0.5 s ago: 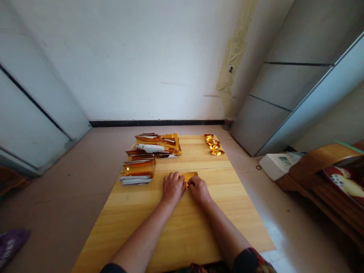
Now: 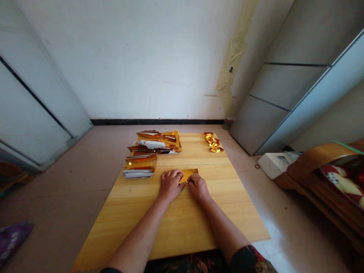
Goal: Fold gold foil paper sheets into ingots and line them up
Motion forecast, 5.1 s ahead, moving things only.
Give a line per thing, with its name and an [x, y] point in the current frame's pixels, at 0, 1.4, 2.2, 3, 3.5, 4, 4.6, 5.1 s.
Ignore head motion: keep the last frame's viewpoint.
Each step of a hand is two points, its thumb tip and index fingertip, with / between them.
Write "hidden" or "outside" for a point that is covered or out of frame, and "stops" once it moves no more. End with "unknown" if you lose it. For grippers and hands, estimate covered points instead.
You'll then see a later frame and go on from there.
gold foil paper sheet with white back: [186, 177] [187, 181] [187, 182] [188, 184] [188, 186] [188, 184] [189, 183] [188, 180]
left hand: [184, 182]/[185, 175] [179, 187]/[184, 178] [179, 186]/[184, 179] [187, 191]/[185, 181] [187, 193]/[184, 182] [186, 194]/[185, 182] [183, 188]/[187, 187] [179, 182]/[181, 172]
right hand: [192, 183]/[188, 183] [193, 187]/[191, 188] [197, 184]/[194, 182] [194, 192]/[193, 187] [194, 192]/[194, 191] [194, 188]/[193, 189] [196, 191]/[194, 189] [197, 179]/[199, 173]

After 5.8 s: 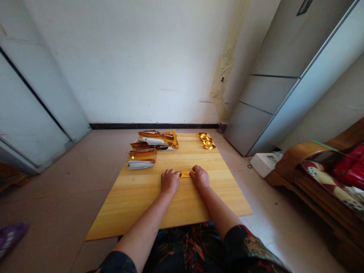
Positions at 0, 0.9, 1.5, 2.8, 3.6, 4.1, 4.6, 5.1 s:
left hand: [178, 174]/[181, 175] [178, 175]/[181, 175] [180, 177]/[182, 178] [178, 181]/[182, 179] [181, 177]/[180, 178] [177, 176]/[178, 175] [172, 177]/[178, 175] [182, 183]/[180, 172]
right hand: [192, 172]/[192, 171] [193, 173]/[193, 174] [193, 174]/[189, 175] [195, 176]/[191, 175] [190, 176]/[188, 175] [191, 175]/[189, 175] [195, 176]/[190, 175] [190, 177]/[196, 165]

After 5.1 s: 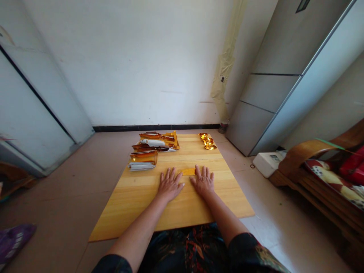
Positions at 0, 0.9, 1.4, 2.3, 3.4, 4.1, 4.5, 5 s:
left hand: [183, 184]/[181, 174] [184, 189]/[183, 177] [184, 190]/[183, 180] [181, 179]/[185, 177] [182, 178]/[183, 179] [183, 174]/[180, 177] stops
right hand: [191, 178]/[197, 166] [190, 186]/[197, 172] [194, 177]/[192, 173] [197, 179]/[194, 175] [198, 181]/[195, 180] [199, 176]/[198, 178] stops

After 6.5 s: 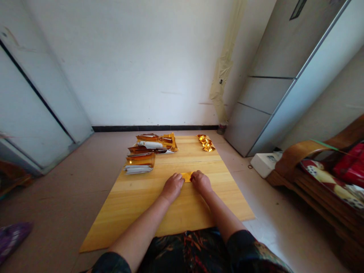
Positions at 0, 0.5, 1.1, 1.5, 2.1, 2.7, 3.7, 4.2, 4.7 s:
left hand: [183, 182]/[184, 184] [180, 187]/[184, 185] [179, 187]/[183, 186] [181, 181]/[182, 185] [180, 181]/[180, 178] [173, 184]/[177, 174] [178, 182]/[177, 172] [177, 181]/[181, 180] [178, 187]/[182, 178]
right hand: [194, 178]/[192, 179] [186, 181]/[192, 178] [198, 181]/[194, 179] [201, 175]/[196, 173] [191, 180]/[188, 178] [192, 179]/[189, 170] [192, 177]/[190, 176] [191, 177]/[191, 177] [195, 183]/[191, 183]

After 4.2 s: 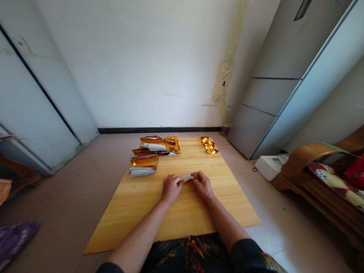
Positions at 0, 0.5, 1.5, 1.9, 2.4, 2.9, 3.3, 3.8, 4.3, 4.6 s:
left hand: [181, 183]/[184, 182] [182, 190]/[186, 181] [181, 193]/[187, 180] [182, 193]/[185, 181] [182, 192]/[185, 182] [182, 192]/[185, 182] [182, 192]/[185, 182] [182, 191]/[185, 182] [180, 192]/[183, 177] [178, 187]/[184, 180]
right hand: [195, 180]/[195, 180] [199, 186]/[194, 186] [197, 186]/[192, 186] [196, 187]/[192, 185] [195, 187]/[191, 186] [203, 185]/[198, 184] [197, 185]/[192, 177] [191, 189]/[189, 181] [195, 190]/[193, 180] [194, 189]/[192, 179]

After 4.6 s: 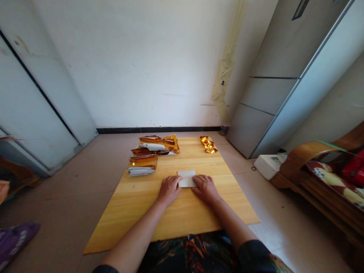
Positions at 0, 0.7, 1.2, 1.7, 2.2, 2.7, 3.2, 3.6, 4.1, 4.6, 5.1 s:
left hand: [178, 186]/[183, 179] [176, 182]/[182, 178] [176, 183]/[183, 181] [188, 190]/[191, 186] [187, 192]/[190, 186] [187, 192]/[189, 186] [187, 192]/[190, 186] [187, 192]/[189, 186] [185, 189]/[186, 190] [182, 189]/[186, 181] [181, 188]/[185, 179]
right hand: [193, 188]/[192, 178] [198, 181]/[194, 179] [197, 184]/[193, 182] [189, 188]/[193, 184] [196, 174]/[190, 166] [191, 174]/[188, 170] [193, 177]/[188, 177] [189, 178]/[186, 176] [188, 181]/[187, 178] [190, 182]/[189, 179] [194, 183]/[191, 179]

